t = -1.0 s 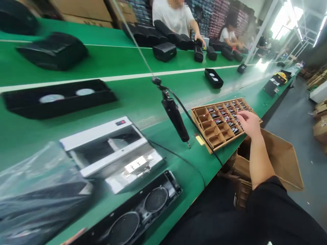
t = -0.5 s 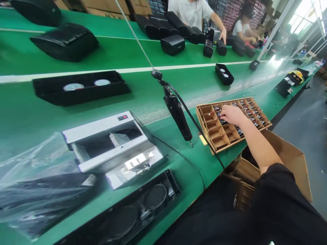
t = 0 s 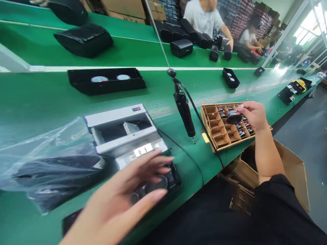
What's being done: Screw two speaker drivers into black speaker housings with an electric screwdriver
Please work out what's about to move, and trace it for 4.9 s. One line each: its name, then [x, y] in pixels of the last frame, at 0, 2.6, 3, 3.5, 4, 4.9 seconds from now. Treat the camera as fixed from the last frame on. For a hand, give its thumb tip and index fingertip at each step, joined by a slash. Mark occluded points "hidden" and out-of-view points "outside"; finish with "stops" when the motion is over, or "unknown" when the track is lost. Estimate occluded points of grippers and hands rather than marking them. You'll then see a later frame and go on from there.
silver speaker driver: [234, 118] [117, 211] [117, 211] [117, 211] [119, 212] [122, 213]
silver speaker driver: hidden [211, 121] [171, 211] [165, 192] [168, 177] [161, 190]
right hand: [233, 109]/[233, 108] [208, 120]/[212, 110] [177, 221]/[169, 203] [165, 219]/[155, 191] [168, 189]/[166, 170] [165, 198]/[158, 188]

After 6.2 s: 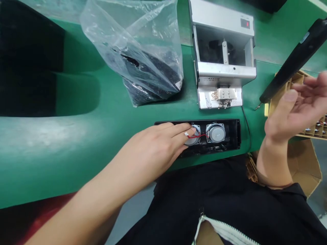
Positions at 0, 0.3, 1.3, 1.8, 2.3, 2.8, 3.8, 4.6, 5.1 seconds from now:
black speaker housing: [198, 137] [198, 137] [184, 138] stops
silver speaker driver: [191, 135] [192, 134] [177, 128] hidden hidden hidden hidden hidden hidden
silver speaker driver: [216, 133] [216, 133] [210, 131] [209, 133] [210, 132] stops
black electric screwdriver: [291, 63] [295, 68] outside outside outside outside hidden hidden [273, 99]
left hand: [186, 141]/[195, 133] [184, 144]/[193, 130] [206, 138]/[211, 131] [204, 137]/[208, 129] [204, 138]/[208, 128] [204, 138]/[208, 128] [208, 138]/[210, 127] [209, 137]/[209, 129] [208, 138]/[209, 131]

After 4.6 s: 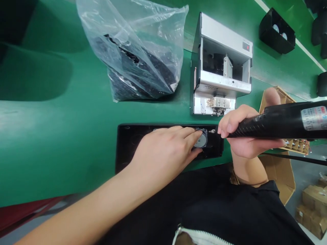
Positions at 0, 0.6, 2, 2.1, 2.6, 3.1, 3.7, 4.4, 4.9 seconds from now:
black electric screwdriver: [286, 117] [272, 119] [255, 133] [257, 118] [303, 86] [294, 158] [266, 160] [262, 158] [258, 176]

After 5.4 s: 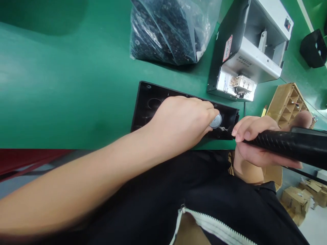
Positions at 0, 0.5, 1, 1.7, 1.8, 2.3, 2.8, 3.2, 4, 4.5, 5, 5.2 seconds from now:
black electric screwdriver: [291, 145] [287, 140] [280, 139] [274, 152] [270, 160] [275, 151] [281, 161] [284, 130] [283, 129] [289, 133] [298, 142] [282, 164]
left hand: [205, 125]/[209, 122] [206, 126]/[209, 122] [207, 123]/[208, 123] [207, 122]/[209, 122] [204, 121]/[208, 122] [201, 120]/[207, 123] [204, 122]/[210, 123] [205, 121]/[210, 121] [208, 124]/[210, 121] stops
right hand: outside/[321, 122] [321, 170]/[290, 114] [279, 158]/[248, 106] [274, 185]/[279, 133] [247, 168]/[269, 137] [299, 201]/[293, 131] [232, 169]/[227, 130] [311, 169]/[284, 115] [301, 156]/[286, 105] [269, 146]/[245, 101] [279, 171]/[255, 110] [261, 191]/[285, 133]

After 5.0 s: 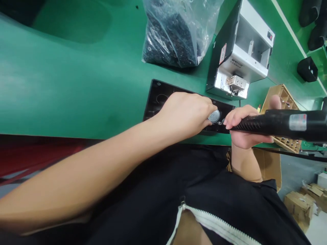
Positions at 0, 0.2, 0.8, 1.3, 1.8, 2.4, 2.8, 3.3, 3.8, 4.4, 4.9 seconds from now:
silver speaker driver: [214, 116] [214, 117] [217, 115] [217, 115] [217, 115] [217, 115] [217, 115] [214, 115] [213, 115] [213, 117] [220, 121]
black electric screwdriver: [281, 125] [269, 144] [292, 140] [300, 152] [299, 156] [297, 153] [293, 151] [278, 131] [273, 137] [268, 160] [314, 77]
left hand: [208, 120]/[209, 116] [206, 120]/[209, 117] [212, 124]/[219, 118] [220, 135]/[221, 138] [222, 137]/[216, 141] [220, 137]/[214, 143] [214, 134]/[219, 131] [208, 119]/[209, 118] [208, 118]/[209, 119] [207, 117]/[208, 120] [180, 127]/[186, 84]
right hand: [269, 153]/[245, 102] [254, 172]/[269, 117] [290, 151]/[325, 125] outside outside outside outside [280, 157]/[264, 113] [262, 158]/[254, 113] [244, 174]/[252, 134] outside

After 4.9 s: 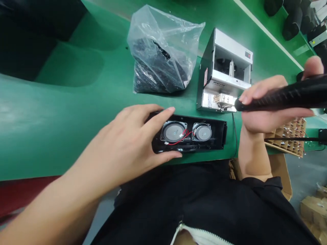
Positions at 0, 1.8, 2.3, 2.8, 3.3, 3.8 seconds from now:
black speaker housing: [184, 133] [187, 134] [188, 133] [189, 132] [195, 132] [194, 134]
black electric screwdriver: [289, 97] [241, 117] [251, 112] [259, 104] [285, 102] [274, 83]
left hand: [175, 148]/[176, 108] [191, 152]/[196, 115] [192, 149]/[195, 114] [193, 146]/[197, 113] stops
right hand: [316, 117]/[307, 75] [258, 131]/[220, 124] [234, 122]/[208, 113] [229, 130]/[220, 93] [228, 99]/[235, 64] [284, 97]/[274, 46]

